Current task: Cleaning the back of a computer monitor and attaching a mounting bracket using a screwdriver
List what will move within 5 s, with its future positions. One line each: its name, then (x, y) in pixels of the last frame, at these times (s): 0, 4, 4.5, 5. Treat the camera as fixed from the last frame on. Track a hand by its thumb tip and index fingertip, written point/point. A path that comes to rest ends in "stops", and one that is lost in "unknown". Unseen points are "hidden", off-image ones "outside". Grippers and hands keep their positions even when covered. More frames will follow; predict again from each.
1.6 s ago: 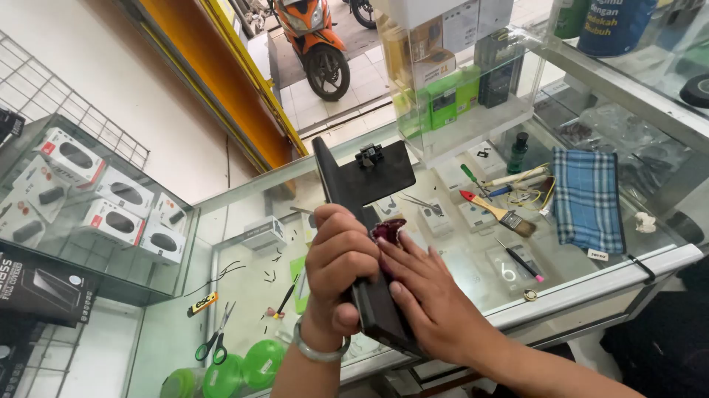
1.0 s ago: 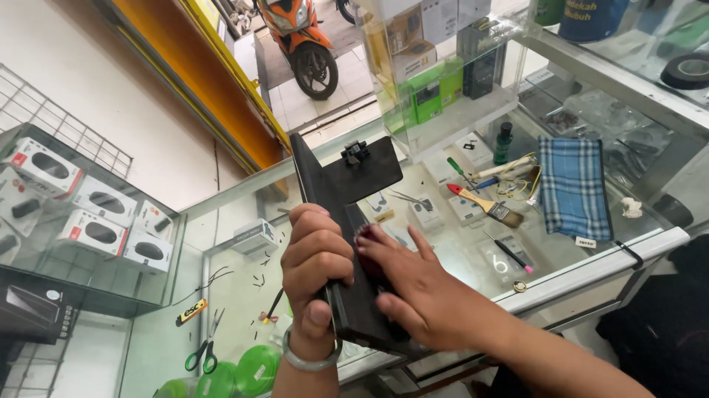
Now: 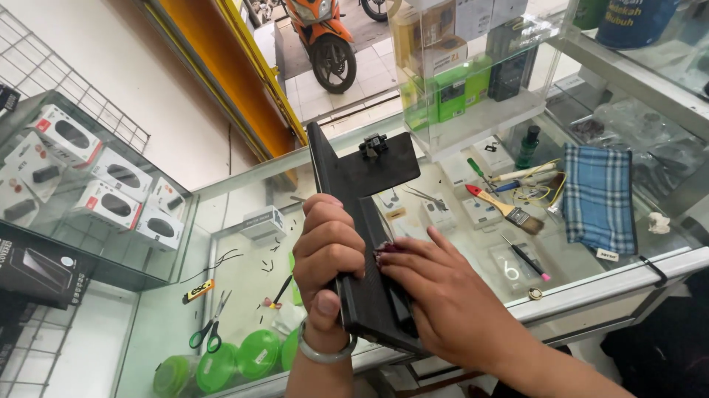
black computer monitor: (357, 245) (315, 205) (318, 207) (331, 211)
maroon patterned cloth: (387, 250) (332, 167) (330, 156) (346, 144)
left hand: (327, 294)/(359, 280) (235, 231)/(238, 251) (242, 227)/(248, 248) (262, 229)/(257, 251)
right hand: (417, 293)/(378, 271) (341, 173)/(332, 177) (342, 163)/(333, 159) (350, 159)/(344, 149)

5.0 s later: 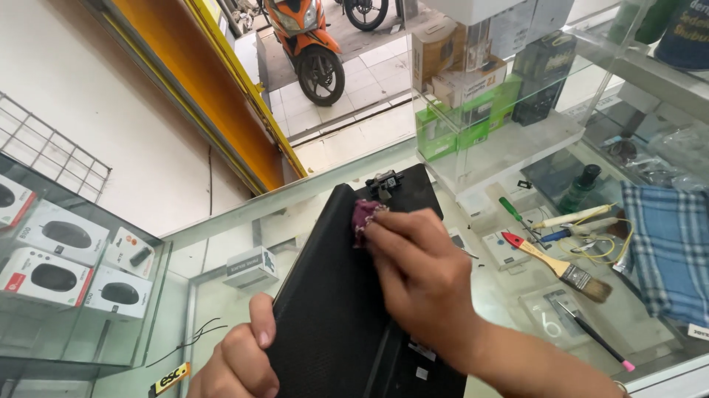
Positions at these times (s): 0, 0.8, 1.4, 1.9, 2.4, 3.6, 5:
black computer monitor: (349, 321) (357, 284) (355, 307) (315, 322) (286, 331) (378, 326) (417, 326)
maroon patterned cloth: (367, 219) (346, 310) (358, 319) (371, 329) (355, 307) (354, 318) (454, 320)
left hand: (242, 375)/outside (225, 364)/outside (175, 386)/outside outside outside (231, 329)/(274, 302) (301, 334)/(293, 313)
right hand: (373, 240)/(365, 228) (324, 391)/(277, 370) unknown

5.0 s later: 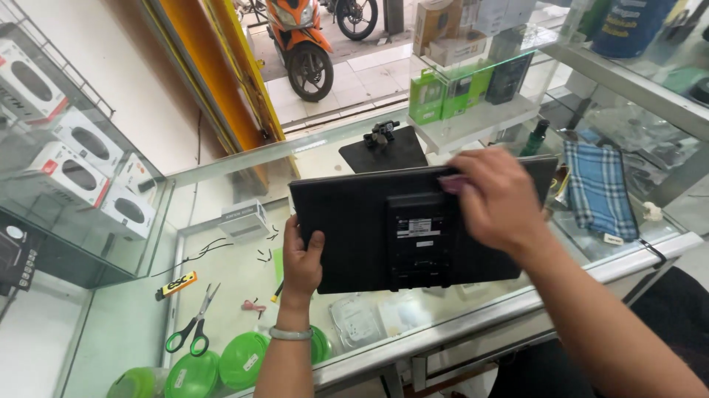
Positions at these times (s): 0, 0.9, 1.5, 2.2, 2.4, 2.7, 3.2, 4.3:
black computer monitor: (412, 227) (398, 234) (418, 228) (421, 222) (419, 219) (416, 215) (391, 217) (261, 167)
maroon patterned cloth: (452, 182) (416, 230) (562, 205) (571, 180) (541, 208) (522, 234) (486, 204) (457, 222)
left hand: (315, 231)/(308, 215) (321, 243)/(295, 238) (318, 253)/(290, 233) (300, 246)/(306, 240) (302, 243)/(310, 237) (297, 237)/(308, 224) (298, 227)/(299, 208) (218, 235)/(222, 218)
right hand: (468, 191)/(448, 165) (388, 253)/(416, 173) (549, 216)/(553, 184) (601, 176)/(585, 165) (568, 191)/(545, 195) (535, 214)/(530, 211) (487, 186)/(481, 201) (464, 222)/(469, 217)

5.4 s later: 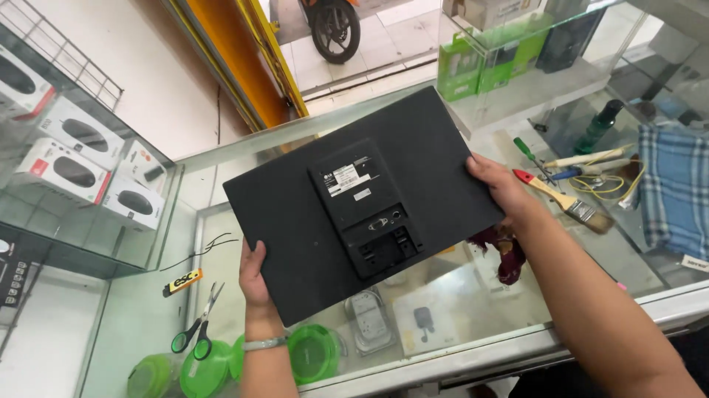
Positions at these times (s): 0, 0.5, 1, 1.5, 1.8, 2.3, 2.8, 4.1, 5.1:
black computer monitor: (360, 201) (371, 163) (357, 170) (355, 172) (351, 173) (351, 173) (356, 174) (355, 197) (363, 184)
left hand: (258, 245)/(254, 215) (275, 240)/(265, 208) (266, 236)/(254, 213) (268, 237)/(250, 214) (266, 236)/(248, 214) (263, 234)/(250, 213) (268, 236)/(255, 211) (234, 236)/(251, 224) (257, 229)/(275, 220)
right hand: (470, 161)/(452, 152) (490, 153)/(476, 139) (470, 159)/(458, 139) (464, 160)/(452, 140) (461, 161)/(451, 140) (460, 161)/(451, 141) (461, 161)/(451, 145) (497, 163)/(460, 187) (479, 145)/(461, 167)

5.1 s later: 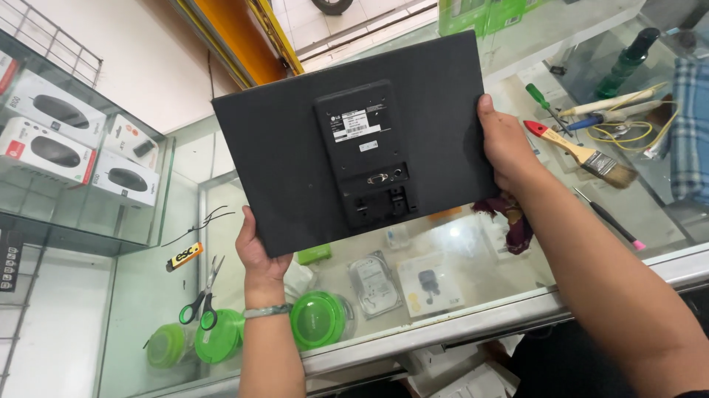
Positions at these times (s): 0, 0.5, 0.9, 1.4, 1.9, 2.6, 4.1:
black computer monitor: (357, 146) (360, 157) (322, 152) (262, 161) (218, 178) (242, 166) (140, 217)
black screwdriver with pink cap: (609, 219) (609, 219) (609, 219) (609, 219) (609, 219) (609, 219) (560, 199)
left hand: (246, 201)/(265, 190) (238, 208)/(260, 189) (220, 244)/(236, 192) (235, 245)/(229, 199) (226, 226)/(220, 200) (266, 220)/(251, 190) (235, 239)/(207, 215)
right hand: (485, 94)/(465, 121) (475, 106)/(458, 122) (444, 129)/(431, 122) (447, 129)/(426, 124) (449, 135)/(449, 113) (431, 157)/(428, 138) (569, 216)/(559, 198)

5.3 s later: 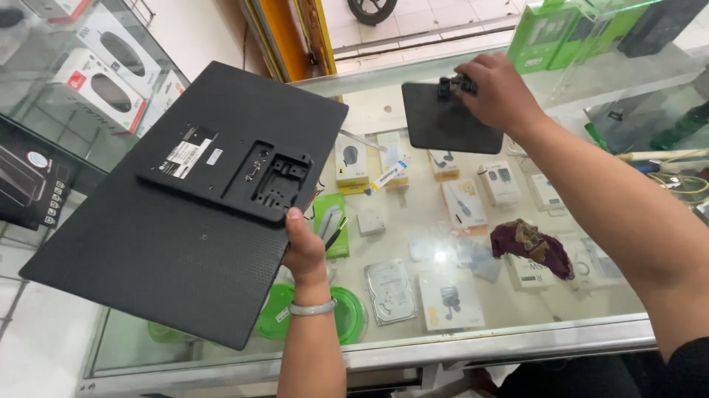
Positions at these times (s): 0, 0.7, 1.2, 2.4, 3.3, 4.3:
black computer monitor: (199, 193) (210, 191) (250, 179) (271, 172) (293, 164) (311, 178)
black monitor stand with bracket: (452, 114) (432, 259) (450, 238) (460, 242) (462, 241) (456, 240)
left hand: (294, 213)/(277, 199) (285, 207)/(265, 192) (308, 204)/(289, 185) (320, 213)/(298, 180) (312, 209)/(304, 180) (336, 214)/(332, 185)
right hand: (459, 92)/(458, 69) (441, 245)/(446, 218) (458, 267)/(493, 193) (540, 158)/(526, 156) (489, 230)/(472, 192) (492, 226)/(475, 183)

